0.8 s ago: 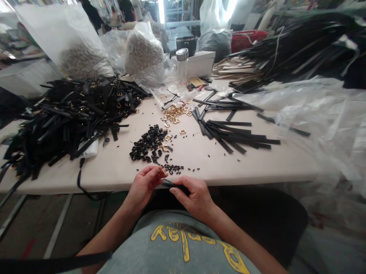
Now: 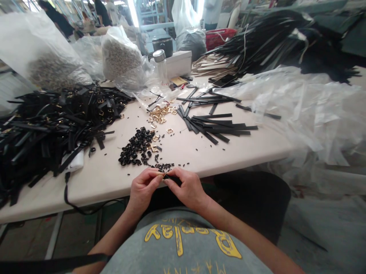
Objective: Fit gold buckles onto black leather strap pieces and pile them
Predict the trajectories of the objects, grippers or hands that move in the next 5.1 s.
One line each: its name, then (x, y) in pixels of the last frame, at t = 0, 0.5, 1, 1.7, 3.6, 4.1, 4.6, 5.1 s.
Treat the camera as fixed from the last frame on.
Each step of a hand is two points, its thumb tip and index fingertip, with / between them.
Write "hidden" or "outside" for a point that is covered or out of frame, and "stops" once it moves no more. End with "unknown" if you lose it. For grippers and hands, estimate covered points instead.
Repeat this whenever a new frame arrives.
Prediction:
black leather strap piece: (173, 179) (169, 179) (168, 179) (169, 179) (199, 202) (182, 180) (187, 194) (181, 185)
gold buckle: (162, 176) (166, 178) (168, 179) (168, 180) hidden hidden (185, 206) (182, 199)
right hand: (167, 179)/(167, 178) (170, 182)/(166, 183) (170, 182)/(166, 184) (171, 181)/(167, 183) (202, 189)/(200, 178) (180, 202)/(183, 186) (178, 224)/(175, 198) (184, 214)/(172, 194)

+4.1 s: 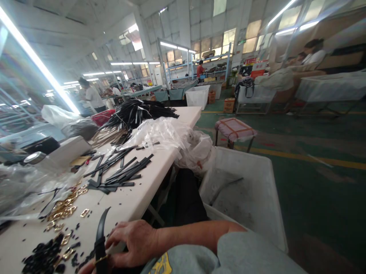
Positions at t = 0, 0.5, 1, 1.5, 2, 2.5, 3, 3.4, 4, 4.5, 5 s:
black leather strap piece: (100, 245) (99, 251) (97, 252) (92, 250) outside outside (92, 249) (100, 238) (100, 240) (96, 252) (98, 255)
small black keeper loop: hidden hidden hidden hidden hidden hidden hidden (71, 259) (93, 262) (99, 258) (106, 257)
right hand: (106, 269)/(106, 250) outside/(92, 270) (97, 271)/(89, 272) (96, 263)/(95, 272) outside outside (100, 253)/(106, 264) (105, 246)/(110, 257) (107, 251)/(112, 258) (106, 262)/(113, 266) (110, 259)/(120, 259)

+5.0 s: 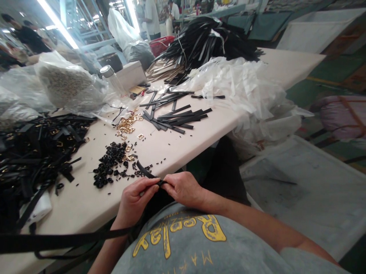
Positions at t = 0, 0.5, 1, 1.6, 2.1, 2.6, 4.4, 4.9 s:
black leather strap piece: (153, 177) (154, 180) (157, 182) (153, 181) (157, 180) (159, 179) (142, 200) (136, 196)
left hand: (156, 187)/(159, 181) (157, 188)/(161, 184) (157, 190)/(159, 187) (155, 194)/(157, 189) (158, 189)/(158, 187) (162, 189)/(164, 187) (159, 200)/(166, 192) unknown
right hand: (161, 185)/(167, 189) (164, 187)/(170, 190) (164, 190)/(171, 195) (161, 190)/(165, 196) (163, 191)/(163, 197) (166, 196)/(159, 196) unknown

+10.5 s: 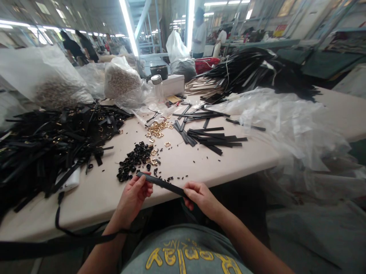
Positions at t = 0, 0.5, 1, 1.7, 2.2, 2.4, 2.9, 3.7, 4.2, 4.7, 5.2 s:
black leather strap piece: (164, 184) (164, 181) (168, 178) (179, 187) (173, 194) (174, 194) (175, 196) (177, 190) (174, 195) (176, 194) (176, 193)
left hand: (146, 176)/(150, 174) (147, 176)/(148, 174) (147, 179)/(147, 176) (158, 199)/(163, 192) (165, 188)/(163, 185) (163, 189)/(161, 184) (162, 192)/(160, 189) (162, 194)/(165, 196) (166, 193)/(164, 199) (152, 175)/(155, 178) (141, 154)/(143, 157)
right hand: (183, 191)/(185, 198) (186, 188)/(182, 182) (184, 182)/(180, 172) (187, 177)/(184, 178) (174, 200)/(172, 203) (173, 201)/(170, 198) (172, 199)/(170, 195) (180, 192)/(179, 194) (171, 198)/(170, 194) (177, 195)/(176, 198) (178, 194)/(177, 196)

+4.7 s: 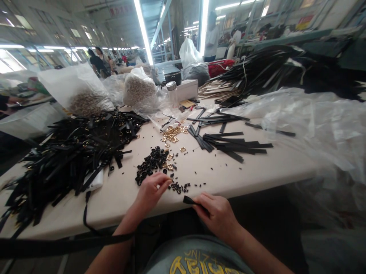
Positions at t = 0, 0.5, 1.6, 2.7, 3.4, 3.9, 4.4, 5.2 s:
black leather strap piece: (194, 203) (194, 202) (193, 191) (195, 205) (202, 195) (203, 196) (204, 197) (207, 191)
left hand: (170, 181)/(172, 185) (157, 159)/(158, 162) (183, 189)/(179, 182) (190, 208)/(186, 204) (165, 164)/(166, 162) (171, 157)/(170, 161) (172, 154)/(173, 156) (182, 163)/(181, 161)
right hand: (196, 204)/(194, 207) (196, 203)/(195, 205) (195, 193)/(196, 197) (191, 210)/(188, 196) (203, 197)/(203, 204) (204, 198)/(204, 204) (205, 200)/(205, 206) (207, 193)/(207, 199)

